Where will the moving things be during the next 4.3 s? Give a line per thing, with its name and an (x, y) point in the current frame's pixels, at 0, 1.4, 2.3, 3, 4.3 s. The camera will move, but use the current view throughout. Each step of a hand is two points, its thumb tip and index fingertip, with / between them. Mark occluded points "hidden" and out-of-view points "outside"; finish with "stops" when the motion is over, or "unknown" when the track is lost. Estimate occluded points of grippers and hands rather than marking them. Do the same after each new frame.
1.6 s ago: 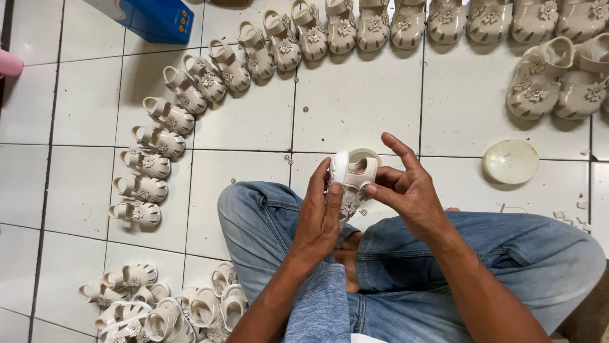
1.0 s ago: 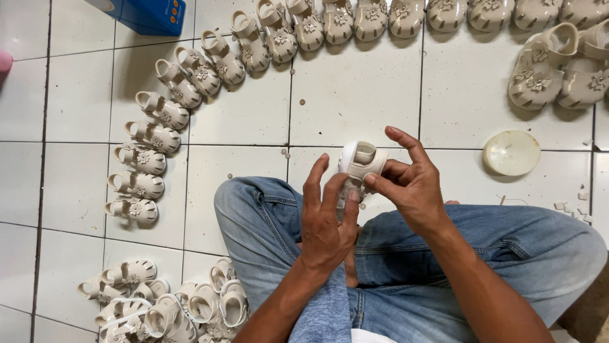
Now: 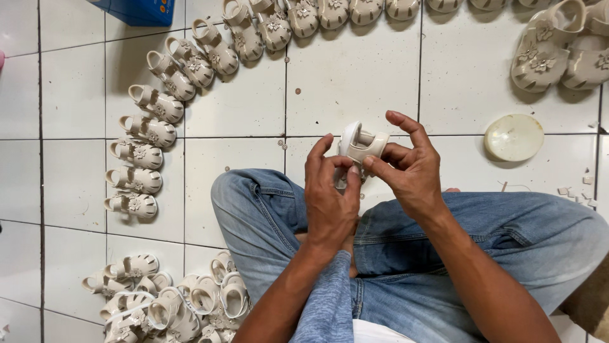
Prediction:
beige toddler sandal with flowers: (358, 155) (245, 218) (268, 229) (302, 263) (300, 273)
left hand: (355, 170)/(349, 165) (242, 207)/(241, 207) (264, 203)/(262, 205) (312, 231)/(312, 229) (311, 232)/(314, 233)
right hand: (368, 159)/(388, 115) (344, 175)/(362, 146) (341, 207)/(336, 184) (365, 255)/(332, 220) (351, 262)/(330, 235)

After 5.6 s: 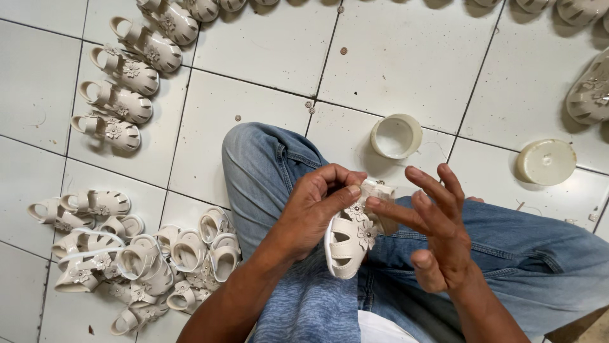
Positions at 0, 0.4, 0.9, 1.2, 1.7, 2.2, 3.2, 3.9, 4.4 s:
beige toddler sandal with flowers: (355, 232) (356, 231) (363, 207) (368, 203) (357, 186) (366, 174) (378, 184) (368, 178) (362, 218)
left hand: (356, 189)/(358, 191) (359, 195)/(361, 196) (351, 187)/(351, 184) (315, 163)/(338, 154) (310, 159)/(363, 162) (321, 151)/(370, 154) (406, 225)/(371, 148) (363, 186)/(357, 152) (320, 167)/(373, 169)
right hand: (415, 252)/(408, 193) (414, 218)/(426, 162) (386, 205)/(455, 147) (383, 202)/(456, 145) (465, 164)/(529, 124) (434, 149)/(472, 129) (447, 290)/(444, 121) (383, 182)/(442, 123) (398, 189)/(417, 136)

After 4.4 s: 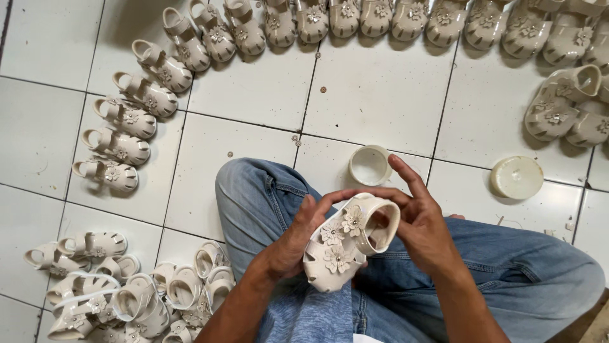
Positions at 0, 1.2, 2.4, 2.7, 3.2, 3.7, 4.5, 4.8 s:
beige toddler sandal with flowers: (348, 240) (304, 178) (307, 153) (321, 157) (336, 144) (343, 152) (341, 157) (341, 159)
left hand: (304, 195)/(355, 193) (306, 195)/(291, 161) (289, 152)/(301, 141) (311, 163)/(312, 139) (337, 150)/(322, 133) (347, 156)/(327, 143) (349, 164)/(326, 145) (348, 164)/(327, 147)
right hand: (379, 210)/(392, 162) (391, 186)/(408, 154) (366, 198)/(379, 191) (372, 199)/(380, 189) (384, 213)/(379, 191) (374, 199)/(367, 178) (364, 197)/(361, 183) (363, 199)/(363, 189)

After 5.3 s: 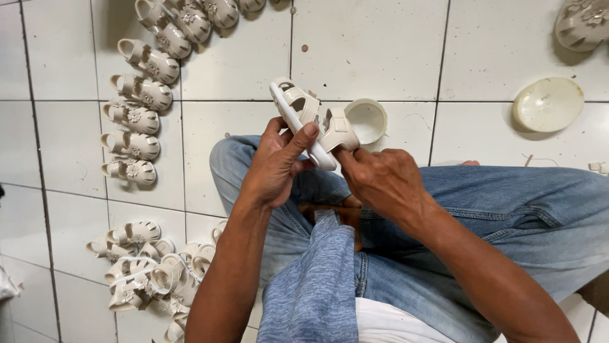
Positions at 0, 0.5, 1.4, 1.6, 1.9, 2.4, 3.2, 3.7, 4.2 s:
beige toddler sandal with flowers: (312, 124) (297, 123) (306, 134) (311, 134) (302, 144) (332, 187) (344, 149) (326, 120) (438, 35)
left hand: (310, 127)/(303, 115) (291, 124)/(294, 115) (305, 136)/(297, 122) (310, 139)/(299, 123) (307, 155)/(289, 124) (322, 171)/(328, 156) (286, 137)/(340, 127) (271, 127)/(314, 109) (271, 126)/(299, 119)
right hand: (348, 162)/(346, 155) (368, 154)/(379, 142) (347, 171)/(340, 153) (347, 171)/(348, 162) (350, 172)/(350, 146) (349, 184)/(349, 130) (365, 159)/(405, 108) (341, 172)/(351, 120) (418, 83)/(444, 10)

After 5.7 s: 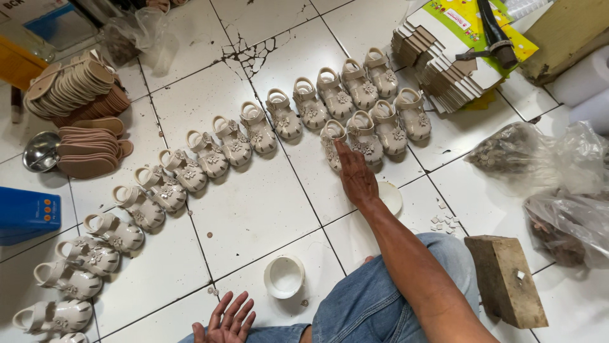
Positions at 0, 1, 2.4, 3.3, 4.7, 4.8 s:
beige toddler sandal with flowers: outside outside outside outside (263, 325) (264, 328)
left hand: (192, 306)/(229, 288) (228, 287)/(239, 277) outside outside (251, 338)/(242, 304) (237, 340)/(241, 304)
right hand: (343, 166)/(332, 127) (328, 166)/(321, 138) unknown

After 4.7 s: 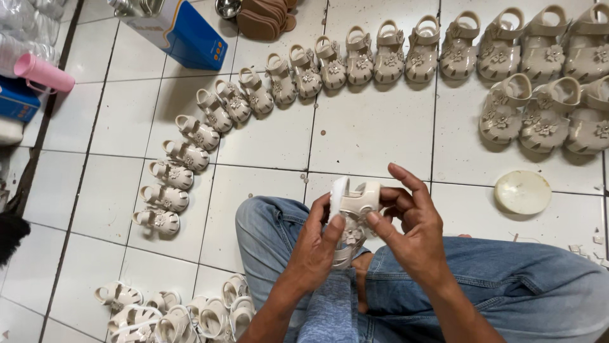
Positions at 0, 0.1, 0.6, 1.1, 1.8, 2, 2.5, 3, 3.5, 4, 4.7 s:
beige toddler sandal with flowers: (351, 219) (350, 221) (355, 220) (361, 200) (350, 204) (348, 206) (313, 242) (299, 245) (310, 255) (325, 268) (324, 281)
left hand: (343, 219)/(339, 194) (334, 212)/(338, 194) (335, 214)/(341, 197) (361, 231)/(352, 208) (355, 218)/(348, 214) (351, 218)/(345, 214) (310, 226)/(309, 226) (300, 229)/(300, 229) (320, 232)/(319, 233) (340, 245)/(337, 245) (338, 248)/(343, 248)
right hand: (370, 216)/(391, 168) (371, 218)/(390, 167) (375, 220)/(389, 171) (372, 211)/(394, 169) (364, 213)/(380, 171) (365, 211)/(379, 172) (368, 214)/(376, 189) (367, 226)/(383, 207) (370, 234)/(355, 221) (380, 252)/(347, 237) (367, 276)/(347, 252)

